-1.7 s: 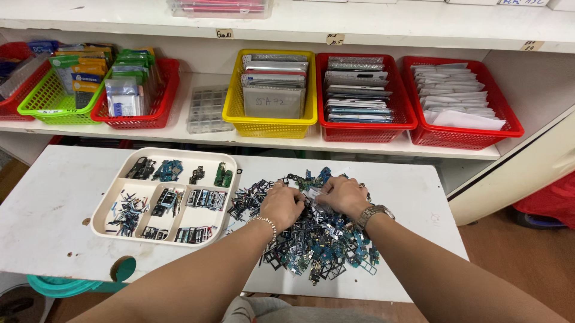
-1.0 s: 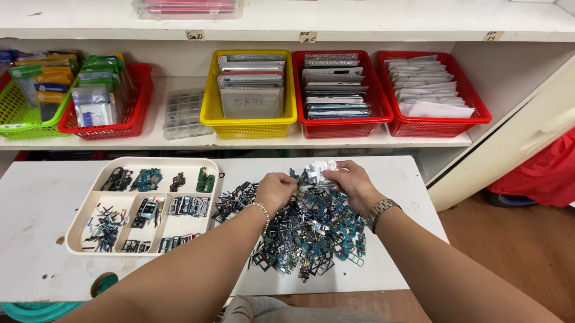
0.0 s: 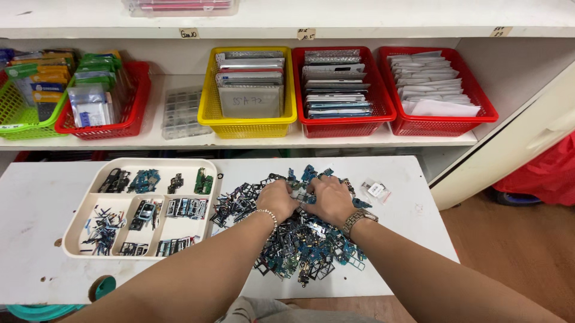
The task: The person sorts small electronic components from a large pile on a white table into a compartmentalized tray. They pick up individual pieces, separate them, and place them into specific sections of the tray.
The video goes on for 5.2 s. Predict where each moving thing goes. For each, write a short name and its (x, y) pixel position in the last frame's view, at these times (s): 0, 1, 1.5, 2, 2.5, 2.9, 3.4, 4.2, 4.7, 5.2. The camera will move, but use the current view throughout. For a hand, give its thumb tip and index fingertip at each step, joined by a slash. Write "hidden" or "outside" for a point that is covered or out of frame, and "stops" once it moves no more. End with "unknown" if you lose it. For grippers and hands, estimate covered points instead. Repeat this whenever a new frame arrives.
small clear zip bag with dark part: hidden hidden hidden hidden hidden hidden hidden (306, 191) (317, 189) (375, 186)
left hand: (298, 204)/(289, 193) (288, 202)/(286, 197) (286, 199)/(285, 199) (286, 200)/(284, 199) (286, 200)/(286, 197) (300, 212)/(298, 201) (291, 215)/(289, 211) (290, 210)/(288, 208) (312, 189)/(311, 188) (315, 198)/(315, 197)
right hand: (306, 210)/(312, 194) (306, 212)/(314, 200) (310, 209)/(314, 198) (307, 204)/(315, 199) (313, 208)/(317, 204) (311, 214)/(315, 203) (306, 221)/(307, 205) (315, 206)/(310, 191) (323, 195)/(323, 189) (380, 197)/(392, 176)

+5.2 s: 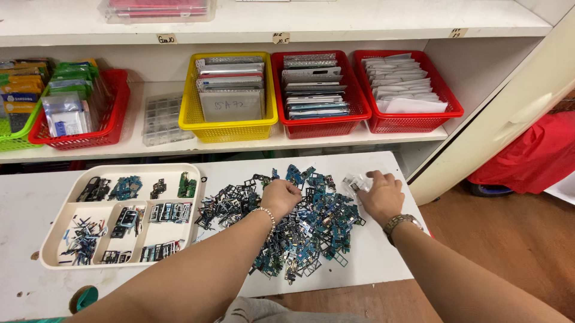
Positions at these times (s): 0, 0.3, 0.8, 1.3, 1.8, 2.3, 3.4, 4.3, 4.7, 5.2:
small dark circuit board: hidden hidden hidden hidden hidden (270, 185) (164, 185) hidden hidden hidden
left hand: (299, 198)/(299, 196) (303, 223)/(298, 206) (288, 206)/(289, 204) (288, 214)/(285, 210) (286, 218)/(287, 213) (265, 197)/(268, 195) (146, 204)/(156, 197) (249, 187)/(253, 187) (298, 201)/(298, 201) (298, 210)/(297, 206)
right hand: (361, 193)/(371, 173) (319, 214)/(328, 197) (308, 202)/(309, 193) (303, 213)/(302, 204) (302, 210)/(301, 203) (278, 176)/(273, 175) (170, 182)/(170, 180) (271, 185)/(269, 186) (316, 209)/(316, 198) (313, 210)/(313, 198)

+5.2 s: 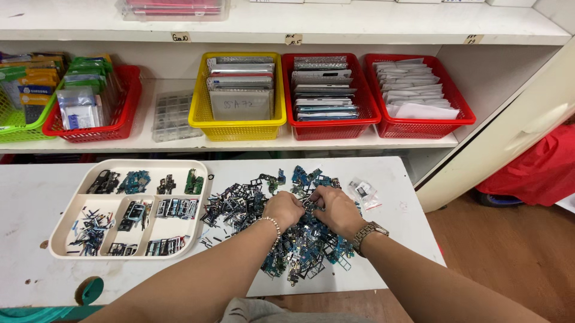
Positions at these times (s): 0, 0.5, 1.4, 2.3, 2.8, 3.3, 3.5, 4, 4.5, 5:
small dark circuit board: (307, 203) (305, 193) (216, 184) (161, 185) hidden hidden hidden hidden hidden hidden
small blue circuit board: hidden hidden hidden hidden hidden hidden hidden (299, 194) (290, 189) (285, 187)
left hand: (301, 212)/(301, 209) (305, 203)/(301, 193) (214, 192)/(212, 189) (150, 189)/(156, 184) (226, 182)/(230, 178) (282, 203)/(284, 201) (289, 223)/(289, 208) (295, 196)/(294, 193) (280, 188)/(279, 184) (279, 192)/(280, 187)
right hand: (316, 214)/(316, 201) (311, 197)/(311, 196) (222, 181)/(219, 181) (165, 179)/(166, 175) (252, 181)/(253, 179) (304, 210)/(311, 203) (306, 226)/(314, 205) (302, 199)/(302, 196) (306, 197)/(302, 188) (290, 196)/(291, 202)

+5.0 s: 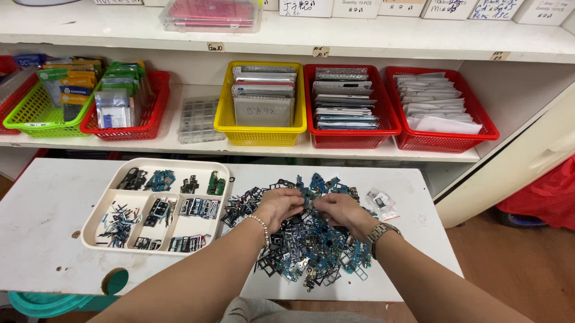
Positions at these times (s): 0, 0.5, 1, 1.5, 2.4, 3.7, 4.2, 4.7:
small blue circuit board: (307, 195) (263, 187) (210, 178) (164, 177) hidden hidden hidden hidden
small green circuit board: (308, 205) (268, 195) (216, 189) (216, 187) (216, 184) hidden hidden hidden
small green and silver circuit board: hidden hidden hidden hidden hidden (292, 193) (295, 184) (252, 182)
left hand: (301, 199)/(301, 194) (256, 187)/(255, 181) (199, 185)/(200, 183) (148, 190)/(150, 186) (206, 182)/(208, 181) (281, 204)/(279, 199) (286, 190)/(290, 191) (246, 188)/(248, 187)
right hand: (312, 203)/(312, 209) (270, 187)/(269, 184) (220, 178)/(219, 180) (175, 171)/(174, 168) (221, 181)/(222, 181) (298, 193)/(296, 198) (307, 178)/(302, 182) (256, 177)/(255, 175)

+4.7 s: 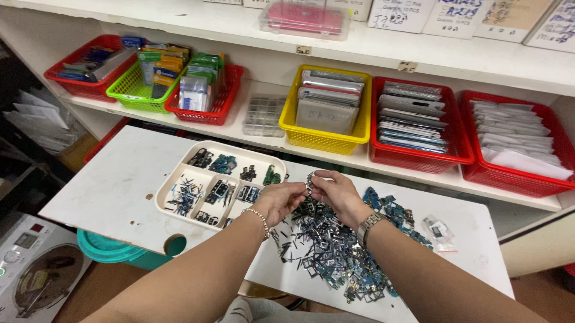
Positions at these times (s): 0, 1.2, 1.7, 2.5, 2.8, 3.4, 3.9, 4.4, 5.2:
small green and silver circuit board: (310, 183) (267, 176) hidden hidden hidden hidden hidden hidden hidden
silver SIM card tray: hidden hidden hidden hidden hidden (347, 222) (338, 216) (334, 209) (310, 196)
left hand: (302, 188)/(304, 187) (248, 166)/(251, 168) (313, 190)/(315, 191) (321, 237)/(318, 223) (322, 219)/(319, 216) (329, 218)/(328, 219) (330, 215)/(331, 215) (327, 210)/(326, 210) (305, 197)/(306, 199)
right hand: (316, 179)/(315, 177) (260, 164)/(263, 164) (336, 196)/(333, 197) (335, 236)/(340, 219) (352, 220)/(353, 215) (356, 216)/(350, 213) (352, 214)/(346, 212) (343, 211)/(340, 210) (318, 202)/(317, 192)

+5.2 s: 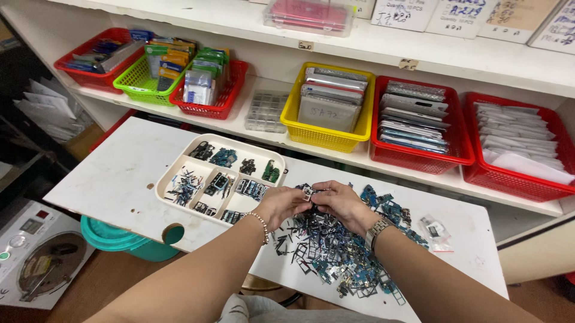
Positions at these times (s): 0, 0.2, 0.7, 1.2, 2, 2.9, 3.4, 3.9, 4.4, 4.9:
silver SIM card tray: (307, 192) (288, 186) (210, 182) (195, 179) (224, 190) hidden hidden hidden hidden hidden
dark SIM card tray: hidden hidden hidden hidden hidden (311, 217) (321, 203) (321, 199) (273, 196) (226, 194)
left hand: (302, 193)/(303, 195) (279, 188)/(279, 187) (195, 180)/(197, 181) (193, 180)/(190, 177) (203, 196)/(210, 192) (303, 214)/(303, 218) (314, 204)/(315, 205) (310, 199)/(313, 206) (263, 191)/(262, 194) (223, 198)/(223, 203)
right hand: (314, 198)/(314, 189) (287, 194)/(287, 185) (215, 182)/(217, 173) (194, 176)/(195, 177) (227, 189)/(231, 187) (318, 224)/(321, 217) (330, 206)/(326, 201) (327, 199)/(324, 196) (280, 195)/(278, 194) (231, 203)/(230, 190)

